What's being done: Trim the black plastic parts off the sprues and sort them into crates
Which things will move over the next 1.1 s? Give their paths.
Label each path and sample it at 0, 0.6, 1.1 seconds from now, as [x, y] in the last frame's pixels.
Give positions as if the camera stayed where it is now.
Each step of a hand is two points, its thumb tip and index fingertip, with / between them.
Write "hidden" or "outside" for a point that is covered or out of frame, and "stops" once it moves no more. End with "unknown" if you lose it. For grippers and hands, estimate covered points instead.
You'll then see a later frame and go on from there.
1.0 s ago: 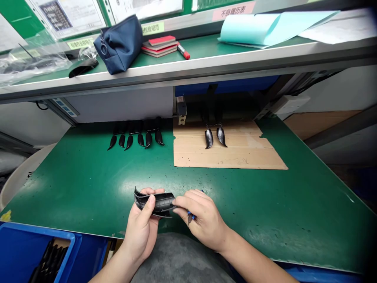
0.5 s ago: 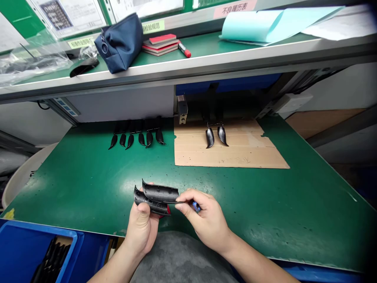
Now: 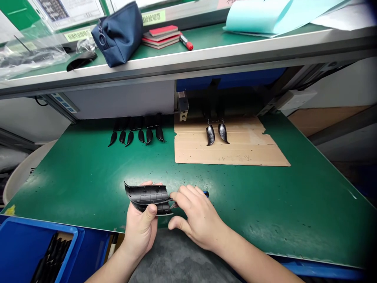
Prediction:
blue utility knife: [197, 195] [204, 191] [203, 190]
right hand: [167, 223]/[172, 201] [166, 215]/[180, 208] [166, 217]/[179, 205]

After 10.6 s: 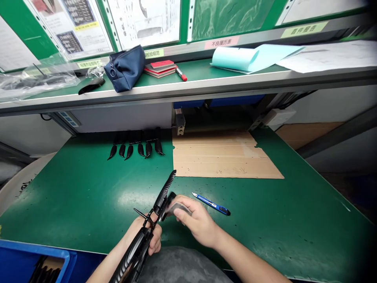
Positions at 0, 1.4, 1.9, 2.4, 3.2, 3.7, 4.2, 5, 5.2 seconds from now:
blue utility knife: [211, 204] [211, 204] [211, 204] [211, 204] [211, 204] [211, 204] [211, 204] [198, 219] [205, 231]
red square pad: [178, 209] [185, 213] stops
black plastic sprue: [149, 219] [151, 210] [154, 200] [143, 212] [143, 200] [66, 195] hidden hidden hidden
pair of curved black plastic parts: hidden hidden hidden hidden hidden hidden [129, 225] [168, 270] [169, 265]
left hand: [159, 209]/[159, 232] [147, 195]/[138, 202] [148, 199]/[151, 209] [136, 200]/[129, 210] [150, 201]/[149, 199] [80, 187]/[86, 185] [125, 225]/[136, 225] [172, 250]/[182, 251] [174, 245]/[184, 250]
right hand: [174, 207]/[169, 206] [178, 181]/[176, 181] [166, 204]/[162, 193] [161, 205]/[154, 194] [166, 221]/[157, 209] unknown

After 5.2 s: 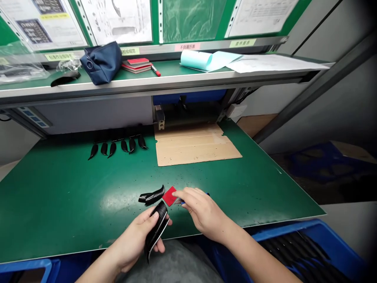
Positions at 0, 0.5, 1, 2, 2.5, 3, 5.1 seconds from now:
blue utility knife: [186, 202] [200, 189] [199, 188] [195, 188] [198, 187] hidden outside
pair of curved black plastic parts: [157, 228] [164, 233] [164, 220] [162, 205] [161, 207] [163, 206] outside
left hand: [159, 211]/[168, 215] [170, 217]/[176, 232] [167, 209]/[171, 226] [164, 190]/[169, 191] [160, 191]/[165, 192] [161, 192]/[166, 193] unknown
right hand: [185, 203]/[173, 197] [173, 231]/[179, 209] [170, 213]/[179, 205] [171, 210]/[173, 195] [168, 208]/[177, 197] [173, 205]/[175, 201] outside

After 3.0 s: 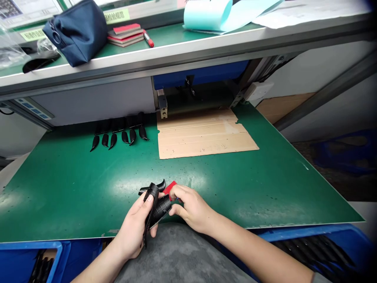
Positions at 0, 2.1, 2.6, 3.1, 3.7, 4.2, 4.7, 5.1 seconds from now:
blue utility knife: hidden hidden outside outside [140, 218] [179, 180] [171, 181] [160, 194]
pair of curved black plastic parts: [156, 211] outside hidden hidden hidden hidden hidden hidden
pair of curved black plastic parts: [151, 188] hidden hidden [149, 195] [138, 187] [135, 197] [131, 203] [130, 198]
right hand: [167, 211]/[171, 203] outside outside [139, 245]/[147, 227] [138, 210]/[134, 208] [143, 210]/[156, 192] [142, 207]/[157, 204] [144, 202]/[149, 198]

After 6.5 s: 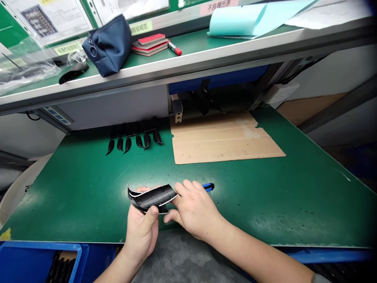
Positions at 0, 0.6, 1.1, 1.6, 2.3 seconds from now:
blue utility knife: [203, 189] [188, 196] [174, 203] [157, 213] [131, 248]
pair of curved black plastic parts: [153, 199] [150, 197] [144, 201] [117, 223] [96, 237]
left hand: [154, 204]/[146, 186] [149, 203]/[146, 188] [146, 211]/[140, 194] [115, 242]/[112, 215] [77, 262]/[91, 228]
right hand: [160, 216]/[173, 202] [165, 216]/[163, 205] [175, 203]/[172, 214] [143, 217]/[143, 215] [125, 240]/[110, 244]

